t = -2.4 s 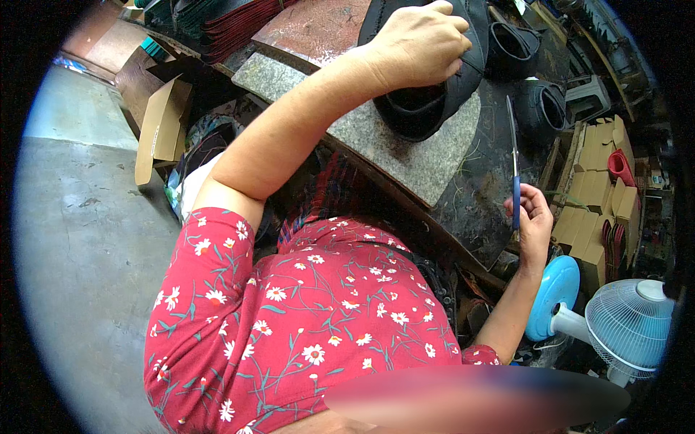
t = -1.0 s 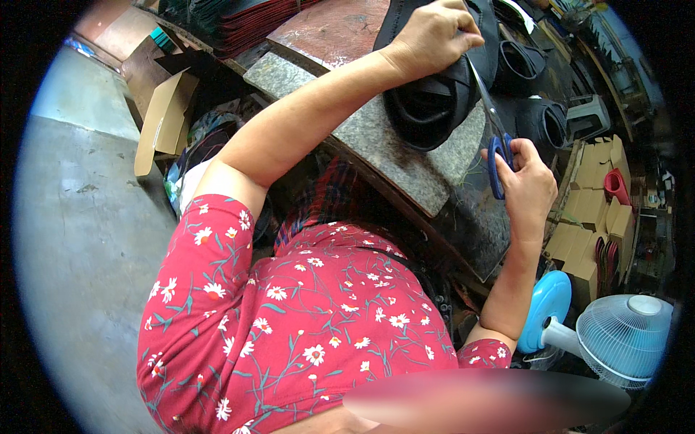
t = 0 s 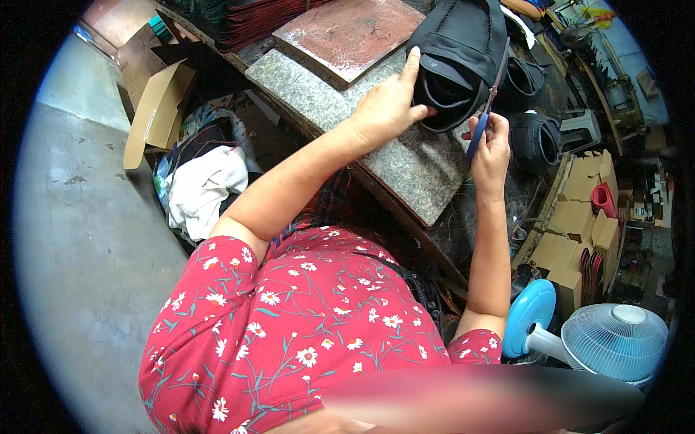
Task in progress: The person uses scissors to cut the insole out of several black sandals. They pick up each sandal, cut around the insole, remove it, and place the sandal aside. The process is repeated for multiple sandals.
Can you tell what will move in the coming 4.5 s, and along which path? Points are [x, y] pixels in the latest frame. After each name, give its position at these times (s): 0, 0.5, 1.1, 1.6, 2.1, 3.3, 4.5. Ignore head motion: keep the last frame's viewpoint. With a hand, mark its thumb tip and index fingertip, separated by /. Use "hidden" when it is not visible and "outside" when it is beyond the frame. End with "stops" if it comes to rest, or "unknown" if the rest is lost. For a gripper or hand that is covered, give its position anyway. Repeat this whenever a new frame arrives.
blue-handled scissors: [489, 103] [578, 244] [493, 228] [521, 209] [533, 192] [609, 200] [471, 220]
black shoe upper with white lining: [458, 56] [501, 186] [447, 195] [448, 199] [448, 204] [489, 206] [456, 187]
left hand: [424, 108]/[410, 45] [420, 202]/[469, 179] [433, 176]/[435, 165] [435, 152]/[455, 147] [452, 145]/[461, 136] [440, 232]/[446, 186] [423, 140]/[425, 118]
right hand: [471, 118]/[480, 115] [559, 249]/[563, 230] [497, 255]/[508, 243] [529, 235]/[543, 217] [546, 216]/[555, 196] [599, 193]/[607, 170] [481, 246]/[492, 229]

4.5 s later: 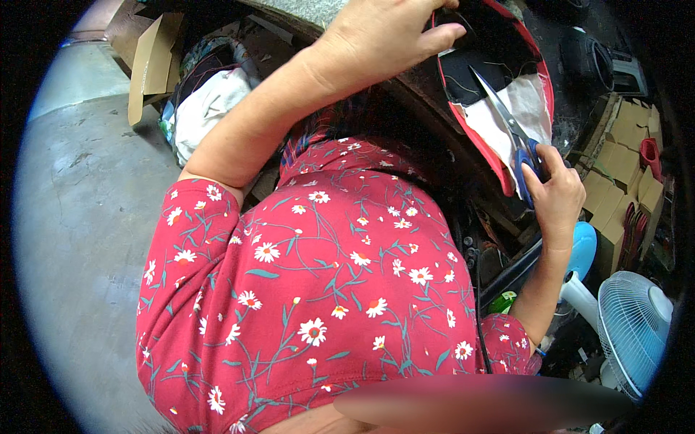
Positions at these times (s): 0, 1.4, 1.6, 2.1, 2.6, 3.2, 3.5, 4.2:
blue-handled scissors: [514, 132] [509, 150] [493, 144] [551, 145] [549, 129] [539, 125] stops
black shoe upper with white lining: [494, 87] [492, 112] [493, 112] [506, 103] [504, 100] [488, 98] [486, 99] [483, 102]
left hand: [446, 25]/[447, 0] [443, 82]/[445, 65] [446, 82]/[447, 64] [472, 31]/[500, 29] [497, 50]/[503, 47] [502, 43]/[511, 39] [493, 48]/[498, 45] [490, 51]/[496, 47]
right hand: [524, 166]/[538, 148] [522, 184]/[534, 160] [509, 178]/[520, 156] [554, 181]/[568, 167] [554, 161]/[569, 149] [552, 158]/[568, 146] stops

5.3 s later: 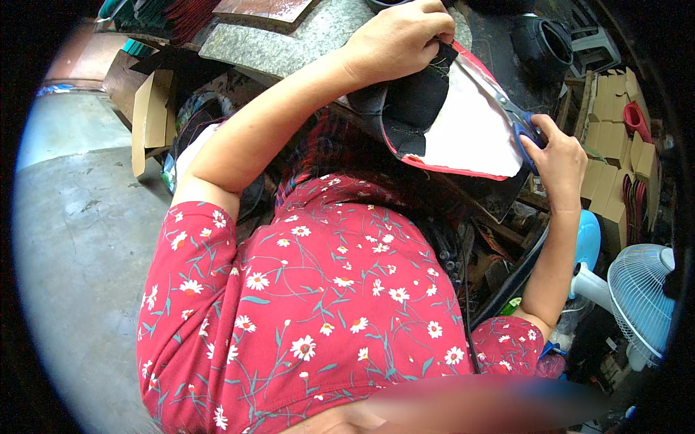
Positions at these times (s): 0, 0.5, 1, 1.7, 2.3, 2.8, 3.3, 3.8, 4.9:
blue-handled scissors: [507, 106] [492, 113] [534, 147] [526, 114] [515, 83] [515, 83] [515, 83] [515, 83] [521, 97]
black shoe upper with white lining: [445, 111] [443, 116] [458, 132] [448, 103] [444, 102] [546, 124] outside outside outside
black shoe upper with teal-edged lining: outside outside outside outside outside outside outside outside [407, 54]
left hand: [430, 39]/[441, 36] [443, 46]/[444, 38] [463, 113]/[464, 84] [410, 65]/[423, 66] [407, 66]/[403, 42] [385, 43]/outside [382, 31]/outside [386, 28]/outside [424, 192]/[422, 178]
right hand: [523, 135]/[535, 122] [514, 142]/[527, 124] [537, 146]/[548, 139] [536, 126]/[547, 121] [425, 201]/[439, 176] [568, 220]/[573, 176] outside outside [531, 133]/[539, 115]

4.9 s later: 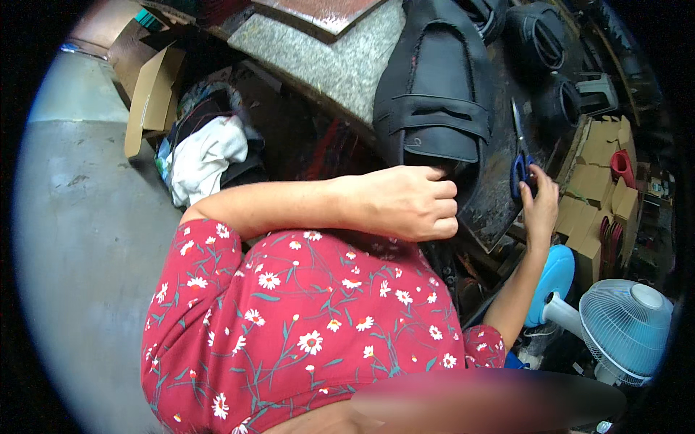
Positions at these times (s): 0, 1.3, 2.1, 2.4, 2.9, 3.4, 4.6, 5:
blue-handled scissors: [521, 152] [493, 182] [488, 175] [494, 198] [500, 196] [470, 134] [444, 145] [478, 152]
black shoe upper with teal-edged lining: [434, 103] [423, 134] [419, 140] [428, 139] [423, 130] [414, 138] [417, 140] [423, 140]
left hand: [427, 232]/[428, 219] [451, 106]/[450, 96] [446, 107]/[459, 102] [436, 82]/[443, 79] [386, 187]/[411, 124] [374, 127]/[376, 104] [379, 148]/[371, 142] [376, 167]/[389, 148]
right hand: [523, 183]/[533, 167] [488, 220]/[510, 201] [494, 211]/[510, 196] [494, 218]/[506, 205] [504, 209]/[512, 195] [555, 163]/[540, 115] [550, 163]/[518, 117] [578, 179]/[553, 130]

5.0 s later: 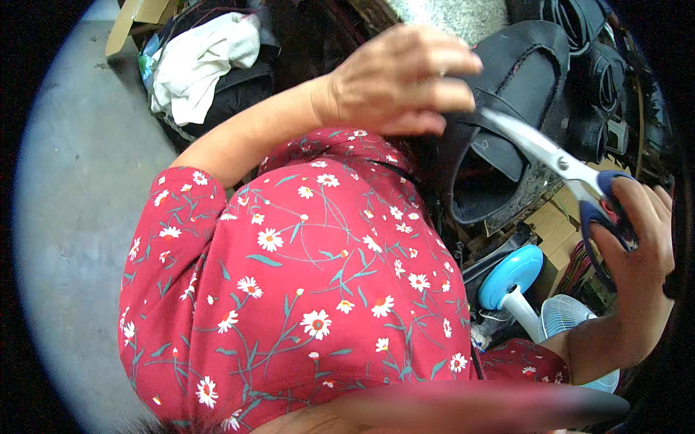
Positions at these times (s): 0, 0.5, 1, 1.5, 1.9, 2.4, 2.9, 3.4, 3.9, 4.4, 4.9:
blue-handled scissors: [568, 168] [513, 142] [508, 161] [498, 165] [496, 156] [479, 158] [480, 155] [496, 159] [488, 156] [487, 151] [477, 129]
black shoe upper with teal-edged lining: [505, 117] [612, 163] [502, 106] [489, 114] [488, 110] [494, 107] [494, 111] [506, 106] [504, 108] [499, 101] [511, 97]
left hand: [437, 118]/[467, 107] [576, 189]/[572, 127] [512, 24]/outside [447, 83]/[468, 79] [457, 88]/[446, 78] [461, 94]/[448, 84] [455, 95]/[449, 89] [490, 59]/[489, 49] [447, 90]/[430, 77] [451, 70]/[449, 60] [465, 58]/[462, 51]
right hand: [616, 230]/[623, 186] [650, 298]/[660, 296] [510, 195]/[530, 185] [498, 192]/[515, 179] [491, 191]/[511, 177] [483, 197]/[503, 178] [483, 194]/[502, 177] [496, 191]/[511, 175] [487, 188]/[501, 173] [489, 184]/[504, 169] [480, 166]/[501, 157]

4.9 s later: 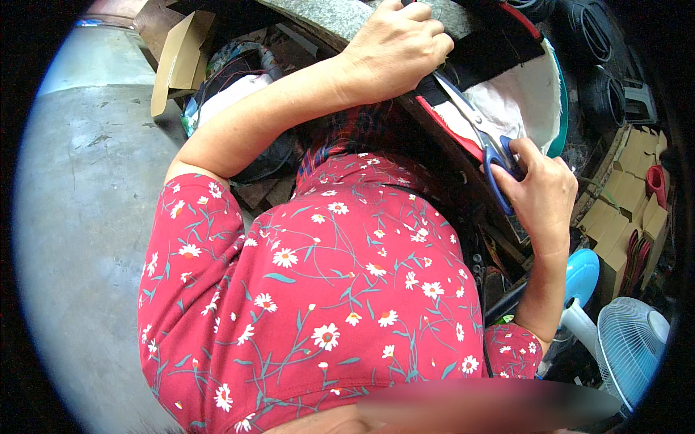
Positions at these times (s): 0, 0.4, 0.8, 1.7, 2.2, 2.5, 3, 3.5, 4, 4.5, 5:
blue-handled scissors: [481, 128] [496, 148] [511, 158] [552, 170] [537, 152] [528, 133] [532, 139] [527, 138] [517, 121] [523, 145] [514, 135]
black shoe upper with teal-edged lining: [494, 78] [494, 75] [492, 78] [479, 105] [461, 106] [457, 102] [454, 102] [456, 101] [452, 100] [463, 106] [459, 99]
left hand: [436, 58]/[429, 51] [439, 56]/[432, 47] [420, 51]/[456, 40] [427, 65]/[467, 51] [479, 73]/[482, 69] [482, 53]/[483, 48] [474, 59]/[479, 55] [470, 51]/[477, 47] [466, 60]/[466, 49] [481, 45]/[491, 40] outside
right hand: [494, 168]/[514, 152] [499, 181]/[522, 167] [512, 195]/[527, 178] [546, 191]/[559, 181] [542, 186]/[559, 172] [539, 174]/[557, 157] [541, 180]/[558, 162] [532, 174]/[549, 161] [529, 161]/[547, 144] [532, 184]/[549, 168] [525, 178]/[541, 161]

